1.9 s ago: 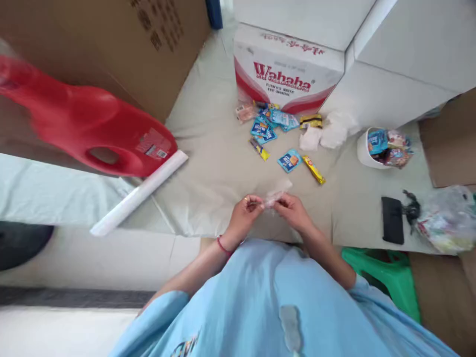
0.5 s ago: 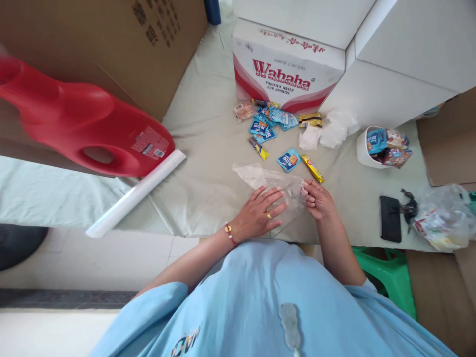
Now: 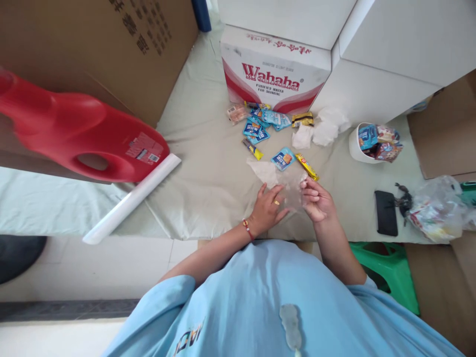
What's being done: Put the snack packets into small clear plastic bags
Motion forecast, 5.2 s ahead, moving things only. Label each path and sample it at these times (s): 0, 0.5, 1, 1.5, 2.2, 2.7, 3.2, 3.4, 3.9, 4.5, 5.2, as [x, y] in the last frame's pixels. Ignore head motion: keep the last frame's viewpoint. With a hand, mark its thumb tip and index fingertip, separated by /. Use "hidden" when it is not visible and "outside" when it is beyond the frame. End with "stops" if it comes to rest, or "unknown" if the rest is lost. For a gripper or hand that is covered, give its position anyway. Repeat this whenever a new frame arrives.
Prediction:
clear plastic film sheet: [281, 183] [279, 182] [266, 181] [253, 200] [263, 191] [250, 200] [270, 198] [265, 193] [259, 210] stops
yellow snack packet with black stripe: [303, 119] [303, 119] [303, 119] [303, 119] [303, 119] [303, 119] [303, 119] [303, 119] [301, 118] [315, 123] [267, 173]
left hand: [289, 209]/[286, 200] [264, 187]/[265, 196] [235, 183]/[233, 191] [213, 181]/[207, 179] [246, 203]/[257, 203] [203, 216]/[213, 211] [244, 196]/[247, 181] [239, 191]/[239, 176] stops
right hand: [306, 181]/[307, 181] [314, 176]/[310, 171] [285, 188]/[287, 189] [284, 181]/[288, 182] [286, 177]/[288, 178] [281, 173]/[280, 173] [302, 178]/[301, 178] [296, 173]/[296, 173] [304, 126]/[301, 126] [315, 131]/[319, 120] [271, 181]/[263, 170]

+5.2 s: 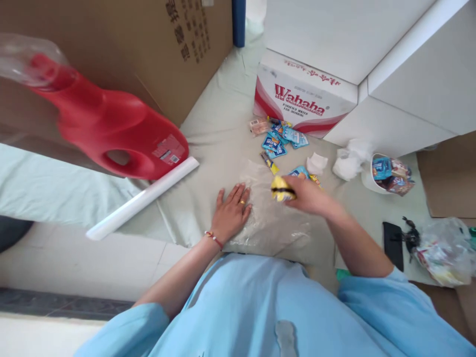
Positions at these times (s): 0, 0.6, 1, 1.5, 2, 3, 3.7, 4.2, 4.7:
clear plastic film sheet: [271, 216] [271, 216] [271, 216] [271, 216] [271, 216] [271, 216] [271, 216] [271, 216] [261, 217]
yellow snack packet with black stripe: [283, 189] [266, 204] [267, 207] [269, 207] [269, 207] [269, 207] [266, 207] [263, 198] [271, 200]
crumpled whitish plastic wad: [347, 165] [347, 165] [347, 165] [341, 157] [330, 153] [327, 150] stops
left hand: [250, 205]/[251, 189] [250, 205]/[251, 189] [249, 205]/[250, 189] [249, 205]/[250, 189] [249, 205]/[249, 190] [248, 205]/[250, 191] [248, 206]/[250, 192] [248, 207]/[251, 192] [234, 207]/[241, 194]
right hand: [287, 199]/[279, 186] [267, 213]/[267, 198] [272, 207]/[272, 187] [351, 148]/[366, 150] [338, 153]/[340, 146] [351, 146]/[352, 147] [268, 216]/[262, 198] [267, 206]/[265, 190] [279, 252]/[281, 231]

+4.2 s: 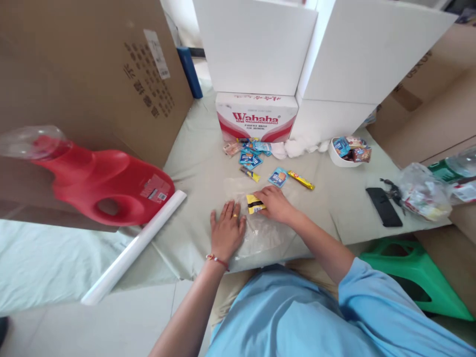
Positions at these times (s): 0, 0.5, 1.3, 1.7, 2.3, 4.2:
clear plastic film sheet: [260, 224] [260, 222] [257, 200] [249, 199] [255, 194] [245, 205]
left hand: [244, 216]/[243, 202] [231, 221]/[234, 207] [231, 204]/[231, 209] [224, 196]/[226, 197] [259, 204]/[263, 198] unknown
right hand: [261, 209]/[254, 195] [286, 246]/[280, 225] [285, 192]/[284, 196] [268, 192]/[263, 191] [264, 181]/[258, 179] [257, 212]/[249, 211]

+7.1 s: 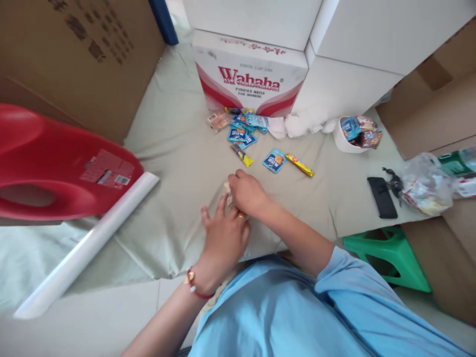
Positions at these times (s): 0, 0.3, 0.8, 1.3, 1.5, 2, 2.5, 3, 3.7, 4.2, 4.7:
clear plastic film sheet: [228, 189] [241, 191] [263, 195] [279, 203] [330, 158] [326, 141] [330, 143] stops
yellow snack packet with black stripe: [228, 187] [241, 190] [263, 195] [279, 203] [330, 158] [326, 141] [330, 143] stops
clear plastic film sheet: [277, 127] [277, 127] [277, 127] [277, 127] [277, 127] [277, 127] [275, 128] [289, 131] [254, 192] [259, 198] [267, 203]
folded whitish plastic piece: hidden hidden hidden hidden hidden hidden hidden hidden [298, 165] [288, 143] [288, 143]
left hand: [243, 221]/[249, 216] [207, 227]/[208, 227] [233, 211]/[232, 204] [271, 212]/[264, 205] [236, 214]/[234, 211] [211, 228]/[213, 224] [210, 227]/[212, 224] [214, 223]/[217, 220] [249, 195]/[247, 196] [258, 204]/[258, 206] [243, 197]/[242, 200]
right hand: [229, 187]/[229, 185] [230, 200]/[227, 192] [268, 187]/[264, 183] [287, 203]/[283, 194] [330, 158]/[329, 160] [331, 138]/[331, 145] [285, 127]/[281, 124] [291, 135]/[298, 138] [299, 168]/[300, 171] [259, 193]/[264, 199] [288, 192]/[293, 198]

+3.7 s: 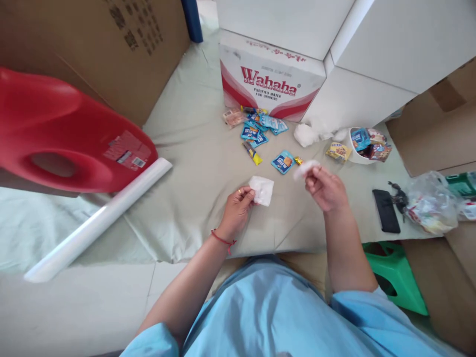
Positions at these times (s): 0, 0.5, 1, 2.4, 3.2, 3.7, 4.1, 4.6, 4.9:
clear plastic film sheet: [261, 189] [265, 195] [272, 201] [270, 189] [273, 196] [267, 201] [277, 202] [272, 202] [269, 216]
folded whitish plastic piece: [305, 170] [297, 147] stops
left hand: [256, 191]/[254, 193] [265, 201]/[264, 204] [250, 192]/[248, 196] [247, 192]/[240, 191] [244, 199]/[237, 202] [264, 228]/[266, 228] [250, 212]/[254, 218] [233, 212]/[233, 221] [225, 231]/[223, 217]
right hand: [308, 171]/[308, 174] [267, 190]/[270, 197] [294, 194]/[298, 200] [289, 199]/[290, 199] [299, 207]/[297, 204] [282, 207]/[279, 195] [269, 219]/[262, 220] [307, 212]/[301, 212] [315, 210]/[314, 199]

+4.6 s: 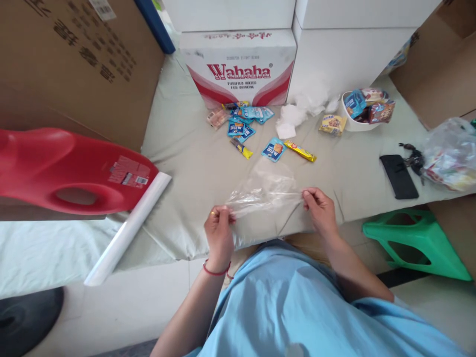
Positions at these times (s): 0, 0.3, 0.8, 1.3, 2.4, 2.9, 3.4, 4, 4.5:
clear plastic film sheet: [266, 191] [267, 205] [265, 204] [252, 196] stops
pink snack packet: [218, 118] [218, 118] [218, 118] [218, 118] [218, 118] [204, 111] [223, 146] [247, 191] [256, 189]
left hand: [229, 207]/[231, 215] [226, 226]/[223, 213] [245, 193]/[244, 197] [216, 197]/[206, 192] [235, 200]/[232, 181] stops
right hand: [303, 194]/[299, 195] [310, 191]/[309, 180] [274, 185]/[273, 186] [291, 176]/[291, 181] [243, 130]/[237, 129] [215, 125]/[209, 111] unknown

